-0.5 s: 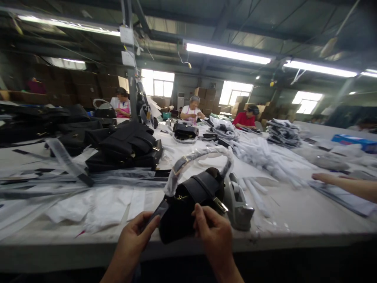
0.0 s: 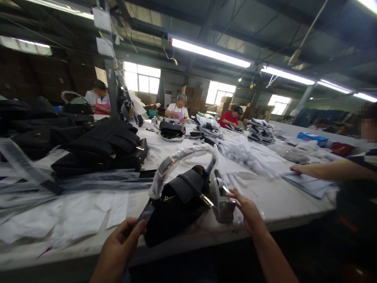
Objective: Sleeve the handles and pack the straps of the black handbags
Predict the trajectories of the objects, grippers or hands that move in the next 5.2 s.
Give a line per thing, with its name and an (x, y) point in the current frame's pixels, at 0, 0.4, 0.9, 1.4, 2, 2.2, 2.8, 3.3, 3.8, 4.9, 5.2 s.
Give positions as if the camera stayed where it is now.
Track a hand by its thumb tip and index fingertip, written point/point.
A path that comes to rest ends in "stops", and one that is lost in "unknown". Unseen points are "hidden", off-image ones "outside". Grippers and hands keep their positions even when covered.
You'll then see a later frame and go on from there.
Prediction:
black handbag with wrapped handle: (178, 204) (178, 204) (178, 203) (174, 205) (178, 202) (176, 203) (181, 205) (183, 208) (182, 206) (175, 207) (168, 208)
piece of clear tape: hidden (231, 197) (230, 207) (230, 221) (142, 220) (144, 218) (146, 226) hidden hidden hidden hidden
left hand: (146, 219)/(143, 230) (147, 220)/(143, 229) (146, 221)/(144, 228) (143, 218)/(145, 226) (144, 224)/(146, 226) (143, 226)/(146, 228) (142, 227)/(141, 239) (144, 232)/(145, 254) (148, 236)/(148, 259) (136, 222)/(149, 229) (134, 222)/(151, 228)
right hand: (233, 188)/(226, 195) (239, 196)/(233, 197) (231, 210)/(231, 211) (230, 222)/(232, 224) (140, 219)/(141, 233) (143, 215)/(147, 234) (148, 229)/(148, 239) (147, 230)/(142, 238) (141, 236)/(139, 236) (222, 139)/(198, 149) (185, 101)/(179, 121)

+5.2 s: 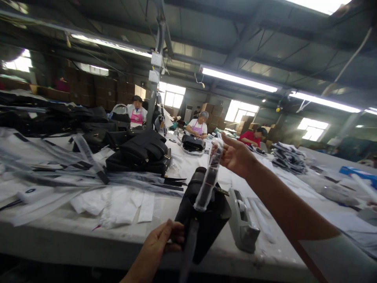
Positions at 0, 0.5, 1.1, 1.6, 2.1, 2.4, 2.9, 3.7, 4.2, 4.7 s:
black handbag with wrapped handle: (204, 212) (190, 192) (199, 209) (204, 206) (207, 207) (207, 207) (206, 207) stops
translucent plastic strap sleeve: hidden hidden hidden hidden hidden (156, 206) (168, 194) (158, 243) (131, 269) (133, 266)
left hand: (174, 218)/(183, 228) (164, 206)/(161, 188) (177, 234)/(176, 229) (159, 209)/(160, 212) (161, 204)/(159, 207) (163, 209)/(162, 205) (160, 194)/(160, 196) (171, 221)/(171, 227) (147, 249)/(141, 254) (145, 253)/(141, 256)
right hand: (225, 128)/(217, 142) (207, 134)/(207, 135) (198, 213)/(195, 213) (181, 225)/(186, 244) (181, 227)/(185, 246) (180, 230)/(173, 239) (176, 237)/(167, 240) (170, 235)/(164, 231) (175, 228)/(171, 240) (170, 227)/(166, 237)

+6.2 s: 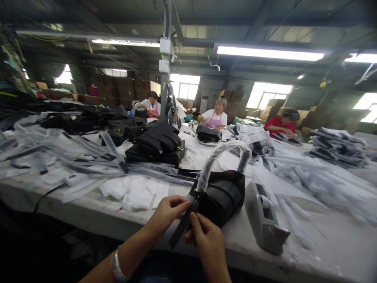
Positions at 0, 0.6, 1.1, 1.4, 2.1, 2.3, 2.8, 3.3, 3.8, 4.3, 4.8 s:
black handbag with wrapped handle: (219, 198) (216, 197) (215, 198) (215, 198) (217, 199) (219, 198) (216, 204) (215, 206) (214, 205) (218, 200) (216, 200)
translucent plastic strap sleeve: (184, 222) (179, 218) (183, 214) (184, 211) (177, 231) (187, 215) (189, 211) (189, 211) (188, 212) (186, 217) (186, 217)
piece of clear tape: hidden hidden hidden hidden hidden hidden hidden (283, 212) (274, 237) (192, 213) (189, 218)
left hand: (192, 202)/(193, 205) (185, 213)/(185, 214) (182, 220)/(189, 217) (180, 223)/(190, 217) (184, 213)/(185, 218) (191, 216)/(189, 218) (192, 216)/(188, 223) (192, 217)/(187, 223) (191, 217)/(187, 222) (190, 221)/(189, 221) (187, 220)/(186, 226)
right hand: (191, 213)/(185, 216) (188, 205)/(186, 220) (190, 203)/(188, 221) (190, 206)/(185, 221) (190, 208)/(189, 228) (192, 206)/(191, 228) (278, 216)/(281, 213) (297, 218)/(289, 218) (275, 242)/(275, 241) (193, 212)/(189, 224) (191, 220)/(187, 223)

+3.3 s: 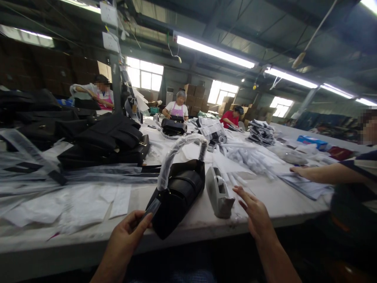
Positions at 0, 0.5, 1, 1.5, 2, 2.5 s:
translucent plastic strap sleeve: (151, 209) (150, 211) (148, 216) (148, 217) (148, 221) (154, 225)
piece of clear tape: (230, 186) (225, 207) (153, 211) (151, 217) hidden hidden
left hand: (154, 215)/(150, 222) (153, 215)/(150, 221) (152, 220)/(152, 219) (149, 219)/(149, 226) (149, 221)/(148, 237) (154, 224)/(151, 244)
right hand: (238, 189)/(233, 190) (225, 211)/(226, 210) (153, 210)/(151, 223) (152, 218)/(149, 222) (148, 220)/(146, 222) (147, 220)/(145, 221)

